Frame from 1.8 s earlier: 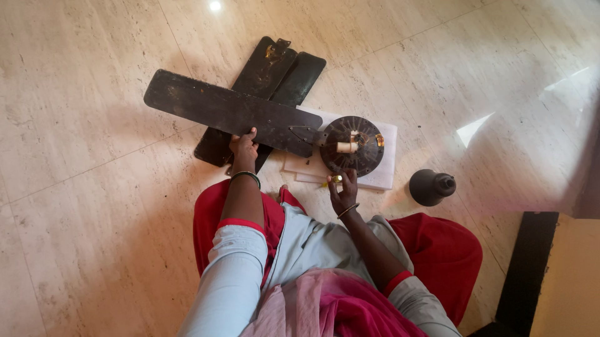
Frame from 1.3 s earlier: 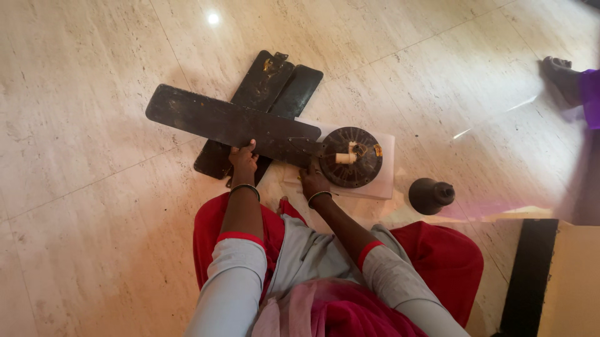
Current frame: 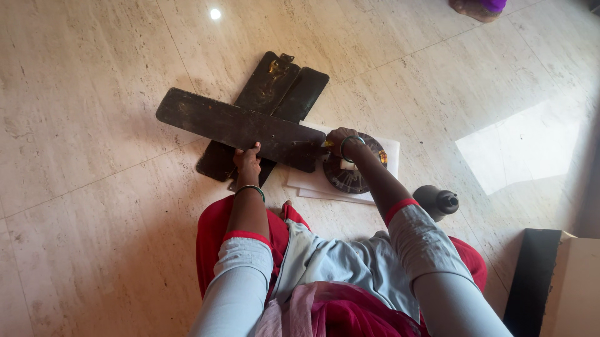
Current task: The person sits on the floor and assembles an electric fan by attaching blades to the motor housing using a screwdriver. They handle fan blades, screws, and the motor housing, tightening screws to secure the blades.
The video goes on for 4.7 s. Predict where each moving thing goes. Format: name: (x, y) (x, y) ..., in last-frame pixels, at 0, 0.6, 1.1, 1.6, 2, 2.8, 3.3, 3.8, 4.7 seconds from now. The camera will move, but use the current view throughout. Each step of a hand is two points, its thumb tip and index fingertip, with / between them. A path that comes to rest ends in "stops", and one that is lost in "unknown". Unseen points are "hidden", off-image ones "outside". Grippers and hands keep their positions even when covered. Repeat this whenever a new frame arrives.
yellow-handled screwdriver: (328, 144) (327, 145) (328, 143) (326, 141) (336, 125) (345, 141) (341, 140) (337, 142) (335, 140)
right hand: (334, 149)/(332, 144) (333, 155)/(332, 147) (330, 149)/(333, 144) (328, 150)/(329, 144) (332, 128)/(335, 126) (347, 139)/(348, 134) (341, 141)/(340, 126) (337, 139)/(338, 129) (337, 134)/(336, 129)

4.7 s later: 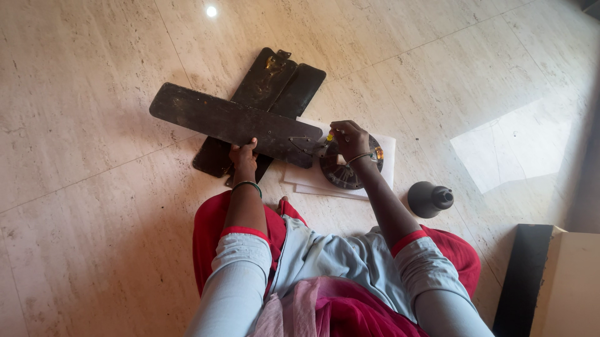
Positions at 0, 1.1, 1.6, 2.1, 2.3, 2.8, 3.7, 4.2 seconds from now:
left hand: (257, 140)/(241, 134) (256, 139)/(241, 133) (255, 139)/(239, 134) (254, 139)/(239, 133) (252, 133)/(242, 129) (252, 138)/(236, 131) (243, 134)/(237, 139) (241, 134)/(237, 139)

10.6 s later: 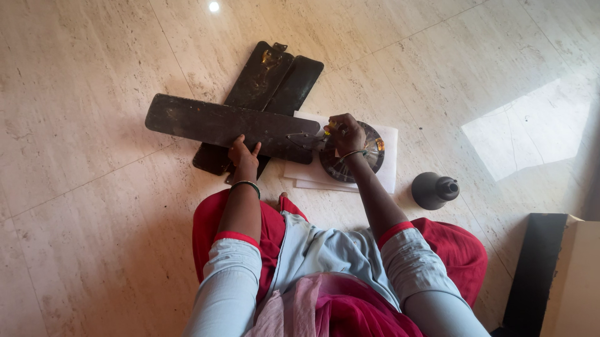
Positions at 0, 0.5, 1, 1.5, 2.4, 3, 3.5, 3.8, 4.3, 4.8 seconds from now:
left hand: (241, 135)/(237, 141) (241, 138)/(239, 145) (239, 139)/(239, 146) (232, 141)/(230, 152) (224, 141)/(230, 147) (227, 138)/(228, 146) stops
right hand: (326, 128)/(331, 120) (328, 127)/(327, 115) (327, 124)/(331, 118) (327, 125)/(326, 112) (332, 127)/(329, 119) (338, 131)/(333, 117) (338, 131)/(333, 121) (331, 131)/(328, 125) (319, 131)/(330, 128) (332, 130)/(334, 119)

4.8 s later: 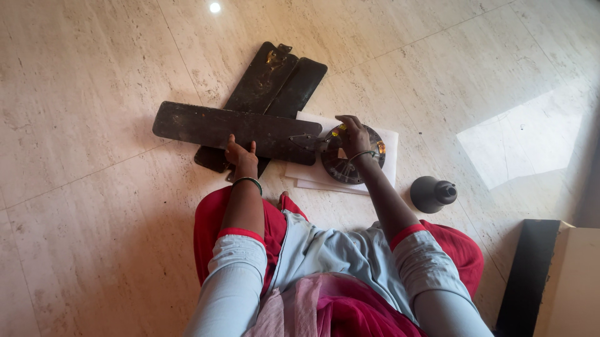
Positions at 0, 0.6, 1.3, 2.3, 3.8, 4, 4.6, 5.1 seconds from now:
left hand: (231, 135)/(229, 145) (231, 135)/(231, 144) (238, 133)/(231, 141) (248, 141)/(237, 151) stops
right hand: (336, 129)/(337, 118) (332, 127)/(333, 123) (341, 128)/(336, 117) (334, 123)/(348, 127) (340, 127)/(340, 118) (335, 126)/(335, 117) (328, 125)/(327, 120) (334, 124)/(334, 117)

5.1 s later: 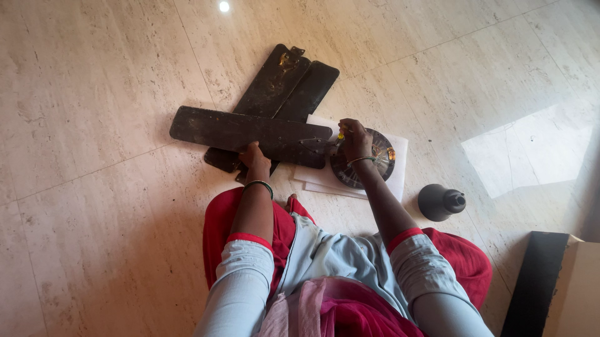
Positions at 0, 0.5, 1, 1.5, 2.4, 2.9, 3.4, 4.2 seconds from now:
dark brown fan blade: (251, 137) (264, 103) (256, 117) (256, 122) stops
yellow-handled screwdriver: (341, 136) (329, 190) hidden hidden hidden hidden hidden hidden
left hand: (257, 142)/(243, 151) (262, 120)/(260, 124) (260, 125)/(258, 134) (261, 131)/(258, 140) (262, 135)/(259, 142) stops
right hand: (345, 128)/(345, 121) (328, 191)/(326, 183) (317, 169)/(317, 161) (318, 170)/(319, 164) (333, 153)/(333, 146) stops

